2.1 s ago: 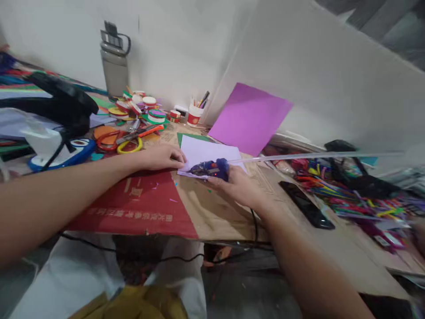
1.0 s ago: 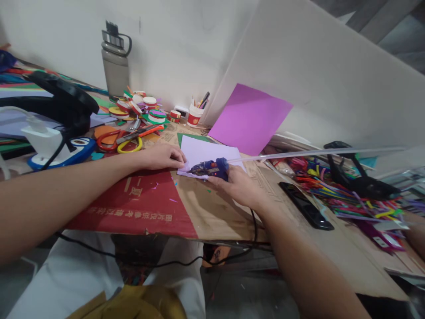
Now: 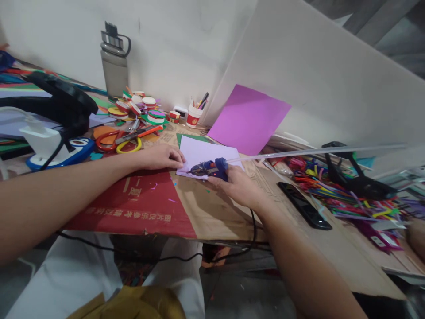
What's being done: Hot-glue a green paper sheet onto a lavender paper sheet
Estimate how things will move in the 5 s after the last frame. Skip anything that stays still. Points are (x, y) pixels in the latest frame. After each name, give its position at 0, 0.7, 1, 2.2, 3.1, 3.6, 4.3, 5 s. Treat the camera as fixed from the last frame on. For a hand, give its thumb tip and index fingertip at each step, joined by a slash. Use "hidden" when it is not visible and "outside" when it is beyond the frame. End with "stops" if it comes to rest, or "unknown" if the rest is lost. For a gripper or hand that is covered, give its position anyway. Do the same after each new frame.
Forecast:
blue hot glue gun: (212, 168) (206, 167) (221, 161) (236, 151) (233, 150) (237, 148) (232, 151) (231, 150)
left hand: (183, 167)/(181, 170) (183, 167)/(180, 170) (186, 162)/(181, 169) (183, 165)/(192, 160) (183, 164)/(190, 156) (193, 148)/(190, 140) (190, 152)/(187, 141) (193, 165)/(193, 157)
right hand: (209, 176)/(213, 178) (203, 176)/(206, 178) (219, 169)/(226, 180) (230, 153)/(228, 163) (227, 155)/(225, 161) (230, 151)/(228, 158) (226, 153)/(222, 162) (225, 154)/(220, 163)

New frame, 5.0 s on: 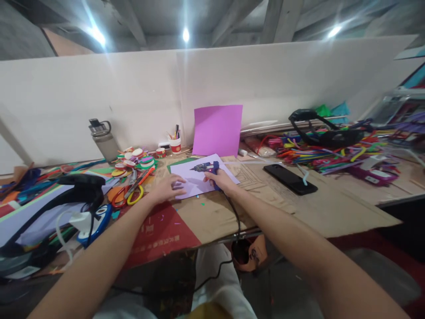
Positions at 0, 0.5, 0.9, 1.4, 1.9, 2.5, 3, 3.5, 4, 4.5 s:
blue hot glue gun: (208, 167) (206, 168) (203, 178) (199, 186) (199, 188) (194, 190) (197, 189) (198, 189) (194, 190) (194, 190)
left hand: (186, 191)/(185, 184) (181, 196)/(178, 197) stops
right hand: (205, 173)/(205, 180) (203, 173)/(204, 181) (203, 183)/(209, 190) (199, 193)/(201, 192) (199, 194)/(201, 192) (194, 196)/(197, 194) (197, 194)/(202, 193) (199, 195)/(202, 193) (194, 196)/(198, 195) (195, 196)/(198, 195)

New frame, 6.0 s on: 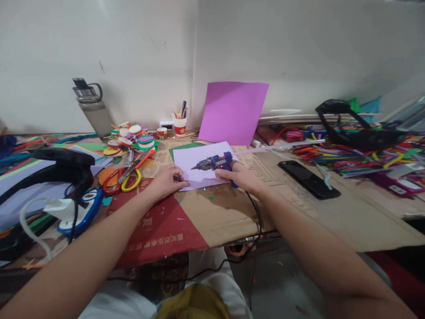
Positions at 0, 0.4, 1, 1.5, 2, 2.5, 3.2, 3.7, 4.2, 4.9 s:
blue hot glue gun: (216, 163) (220, 156) (223, 152) (224, 153) (223, 153) (222, 154) (222, 153) (222, 155) (214, 167) (207, 181)
left hand: (189, 183)/(183, 182) (188, 186)/(182, 183) (183, 171)/(179, 176) (192, 190)/(193, 189) (193, 192)/(195, 182) (188, 193)/(192, 190) (184, 192)/(189, 193) (181, 190)/(180, 189) (182, 186)/(180, 189) (184, 186)/(180, 189)
right hand: (215, 170)/(220, 177) (218, 163)/(221, 174) (221, 158)/(223, 168) (221, 158)/(223, 167) (220, 158)/(222, 168) (218, 158)/(220, 169) (218, 157)/(221, 168) (218, 160)/(219, 170) (214, 176)/(218, 184) (208, 190)/(206, 186)

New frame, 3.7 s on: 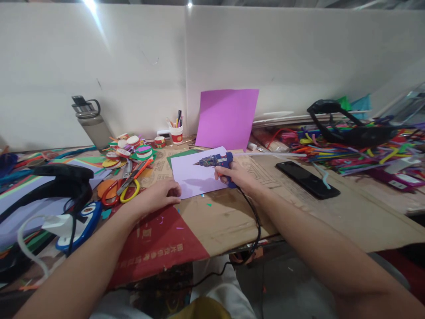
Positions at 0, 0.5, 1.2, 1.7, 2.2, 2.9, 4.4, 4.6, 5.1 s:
blue hot glue gun: (218, 161) (211, 175) (202, 190) (204, 183) (207, 181) (201, 190) stops
left hand: (180, 199)/(179, 197) (181, 195)/(179, 198) (183, 195)/(179, 198) (183, 199)/(181, 199) (183, 196)/(179, 200) (182, 195)/(179, 198) (183, 187)/(179, 197) stops
right hand: (215, 167)/(217, 177) (211, 184)/(216, 191) (206, 197)/(204, 194) (208, 191)/(211, 189) (210, 188)/(214, 191) (207, 196)/(205, 194) (206, 196)/(203, 192) (202, 197)/(200, 194) (202, 196)/(202, 194)

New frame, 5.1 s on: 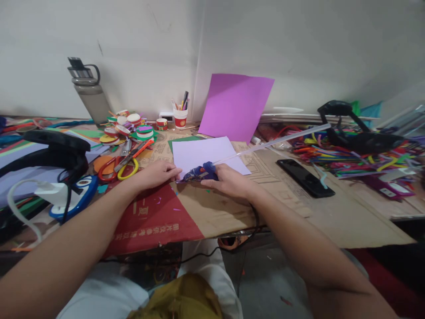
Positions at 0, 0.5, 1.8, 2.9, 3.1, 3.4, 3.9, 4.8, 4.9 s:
blue hot glue gun: (202, 172) (208, 171) (244, 148) (245, 155) stops
left hand: (182, 170)/(178, 180) (183, 172)/(177, 180) (181, 176)/(184, 175) (180, 181)/(182, 172) (180, 182)/(181, 172) (179, 185)/(180, 171) (176, 186)/(179, 171) (172, 164)/(171, 164) (171, 163)/(170, 163)
right hand: (202, 181)/(201, 179) (208, 180)/(208, 180) (239, 145)/(243, 150) unknown

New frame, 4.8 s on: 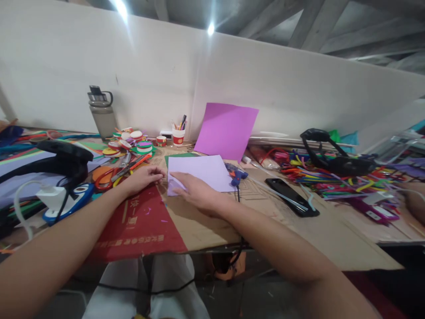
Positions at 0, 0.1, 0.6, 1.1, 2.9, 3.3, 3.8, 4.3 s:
lavender paper sheet: (200, 173) (200, 173) (200, 173) (200, 173) (194, 157) (185, 142) (194, 154) (187, 144)
green paper sheet: (177, 156) (177, 156) (177, 156) (177, 156) hidden hidden hidden (183, 173)
left hand: (166, 176)/(166, 177) (165, 176)/(165, 176) (171, 170)/(167, 168) (172, 157)/(168, 154) (168, 143)/(169, 139) (158, 138)/(159, 133) (168, 147)/(171, 144) (162, 142)/(162, 135)
right hand: (173, 190)/(169, 174) (173, 194)/(172, 176) (172, 199)/(171, 180) (173, 195)/(171, 177) unknown

